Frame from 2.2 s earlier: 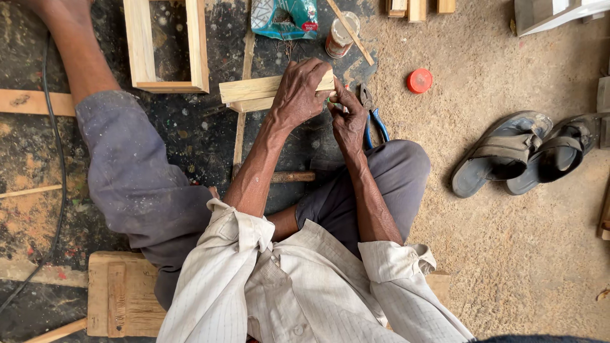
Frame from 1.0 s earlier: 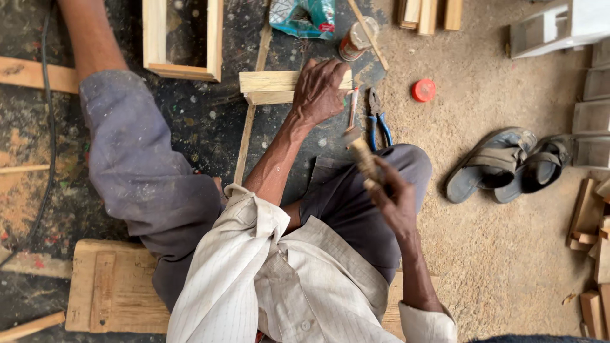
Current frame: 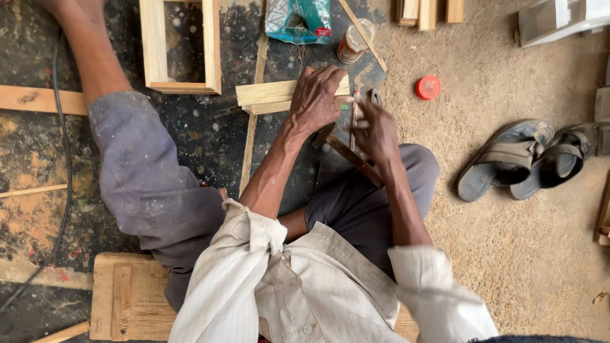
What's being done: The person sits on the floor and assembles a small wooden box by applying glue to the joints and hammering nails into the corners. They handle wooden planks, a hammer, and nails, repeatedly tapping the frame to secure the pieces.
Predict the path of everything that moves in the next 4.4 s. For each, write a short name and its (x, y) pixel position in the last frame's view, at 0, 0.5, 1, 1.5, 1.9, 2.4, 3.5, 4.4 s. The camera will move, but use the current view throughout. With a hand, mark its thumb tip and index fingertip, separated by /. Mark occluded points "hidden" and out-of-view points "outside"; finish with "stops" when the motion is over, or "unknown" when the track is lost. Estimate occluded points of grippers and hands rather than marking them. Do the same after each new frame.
wooden-handled hammer: (349, 155) (349, 155) (349, 155) (349, 155) (349, 155) (349, 155) (337, 153) (380, 113)
left hand: (351, 100)/(343, 69) (345, 95)/(342, 66) (346, 97)/(345, 66) (346, 93)/(349, 61) (345, 93)/(349, 62) (345, 92)/(350, 62) (333, 96)/(337, 71) (334, 99)/(334, 72)
right hand: (349, 127)/(353, 98) (350, 101)/(337, 81) (349, 98)/(343, 93) (348, 96)/(344, 94) (349, 97)/(346, 97) (347, 97)/(344, 94) (332, 177)/(337, 141) (372, 139)/(394, 109)

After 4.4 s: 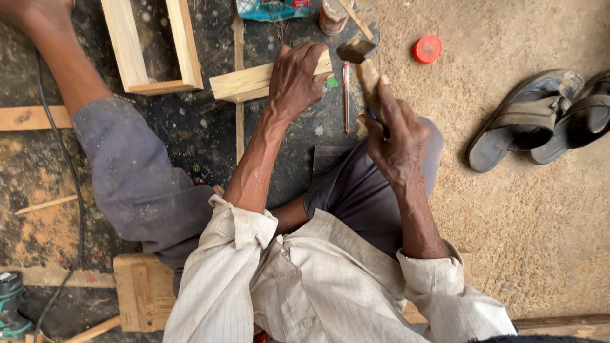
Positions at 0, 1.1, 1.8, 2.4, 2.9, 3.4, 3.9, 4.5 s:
wooden-handled hammer: (370, 88) (331, 122) (325, 112) (325, 111) (340, 128) (354, 96) (338, 79) (373, 80)
left hand: (326, 76)/(322, 46) (313, 89)/(314, 52) (314, 79)/(315, 48) (313, 77)/(317, 47) (325, 77)/(319, 47) (318, 74)/(318, 51) (315, 77)/(320, 50) (324, 77)/(326, 48)
right hand: (366, 117)/(385, 81) (342, 144)/(336, 113) (339, 135)/(323, 104) (339, 135)/(322, 106) (350, 155)/(350, 130) (345, 112)/(354, 87) (327, 92)/(327, 72) (356, 100)/(366, 71)

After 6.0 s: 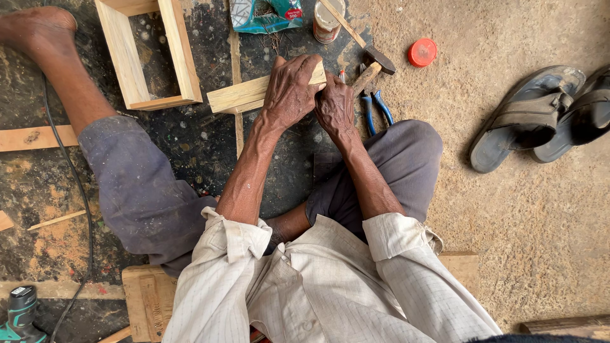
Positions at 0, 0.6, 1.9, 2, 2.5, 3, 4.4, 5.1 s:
wooden-handled hammer: (363, 82) (370, 83) (362, 92) (371, 91) (361, 91) (363, 86) (378, 78) (380, 76)
thin wooden glue stick: (343, 23) (343, 23) (343, 23) (343, 23) (343, 23) (343, 23) (294, 36) outside
left hand: (309, 84)/(315, 56) (317, 84)/(319, 57) (327, 80)/(325, 58) (330, 80)/(326, 59) (326, 81)/(323, 60) (325, 85)/(321, 53) (281, 48)/(278, 44) (325, 33)/(314, 15)
right hand: (318, 88)/(321, 70) (336, 102)/(366, 69) (377, 121)/(372, 97) (377, 119)/(378, 94) (372, 126)/(371, 98) (375, 121)/(379, 95) (372, 100)/(391, 78) (374, 99)/(391, 76)

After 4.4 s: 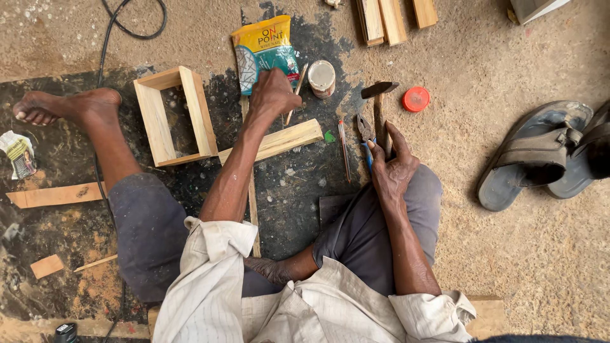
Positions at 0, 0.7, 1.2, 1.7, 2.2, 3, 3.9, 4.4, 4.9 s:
wooden-handled hammer: (379, 122) (381, 121) (369, 126) (355, 147) (366, 159) (353, 155) (354, 164) (352, 162) (348, 162)
thin wooden glue stick: (296, 93) (320, 56) (318, 75) stops
left hand: (289, 102)/(285, 98) (327, 86)/(316, 73) (317, 144)/(309, 111) (330, 133)/(323, 107) (326, 149)/(321, 125) (323, 148)/(319, 124) (324, 142)/(326, 123) (324, 139)/(328, 120) (326, 143)/(328, 125)
right hand: (374, 143)/(390, 122) (375, 142)/(390, 121) (371, 152)/(386, 129) (372, 171)/(374, 149) (367, 178)/(377, 159) (353, 177)/(366, 157) (373, 187)/(369, 174) (373, 186)/(367, 173) (374, 185)/(365, 166)

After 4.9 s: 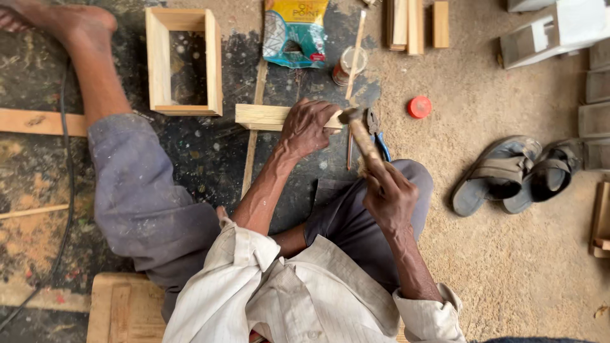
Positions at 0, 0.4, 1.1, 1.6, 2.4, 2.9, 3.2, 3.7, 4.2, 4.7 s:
wooden-handled hammer: (364, 145) (363, 148) (371, 142) (369, 144) (357, 179) (315, 195) (308, 203) stops
partly assembled wooden box frame: (288, 118) (288, 118) (292, 116) (294, 114) (294, 117) (291, 109) (266, 120) (256, 135) stops
left hand: (327, 131)/(335, 114) (333, 127)/(334, 116) (331, 120)/(340, 106) (339, 128)/(340, 107) (308, 124)/(291, 117) (261, 107)/(269, 106) (290, 111)/(294, 97) (298, 157)/(312, 131) (298, 149)/(304, 127) (297, 149)/(305, 125)
right hand: (374, 175)/(372, 155) (372, 171)/(370, 160) (381, 171)/(381, 156) (377, 172)/(377, 158) (355, 199)/(369, 178) (330, 209)/(337, 181) (346, 161)/(355, 138) (295, 147)/(304, 130) (307, 151)/(304, 122) (303, 149)/(304, 122)

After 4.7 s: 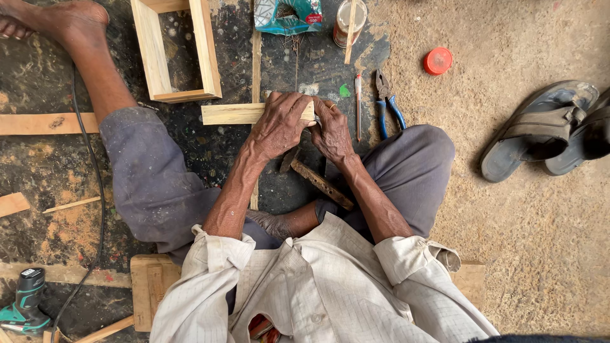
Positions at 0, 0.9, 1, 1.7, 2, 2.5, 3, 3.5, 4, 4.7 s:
wooden-handled hammer: (317, 181) (317, 181) (317, 181) (317, 181) (317, 181) (312, 176) (358, 169) (348, 135) (335, 133) (339, 142)
partly assembled wooden box frame: (257, 113) (255, 114) (255, 113) (252, 115) (251, 114) (263, 109) (272, 106) (276, 103) (271, 107) (270, 108)
left hand: (305, 124)/(310, 98) (297, 124)/(304, 100) (302, 124)/(305, 99) (300, 125)/(303, 101) (299, 125)/(301, 101) (314, 121)/(315, 98) (323, 116)/(323, 95) (326, 114)/(326, 95) (324, 116)/(320, 94) (319, 116)/(320, 95)
right hand: (313, 122)/(310, 94) (302, 136)/(308, 105) (305, 138)/(309, 106) (306, 122)/(301, 101) (306, 124)/(301, 103) (314, 181)/(324, 159) (362, 191)/(378, 156) (362, 155)/(377, 122) (355, 154)/(359, 121) (359, 150)/(361, 127)

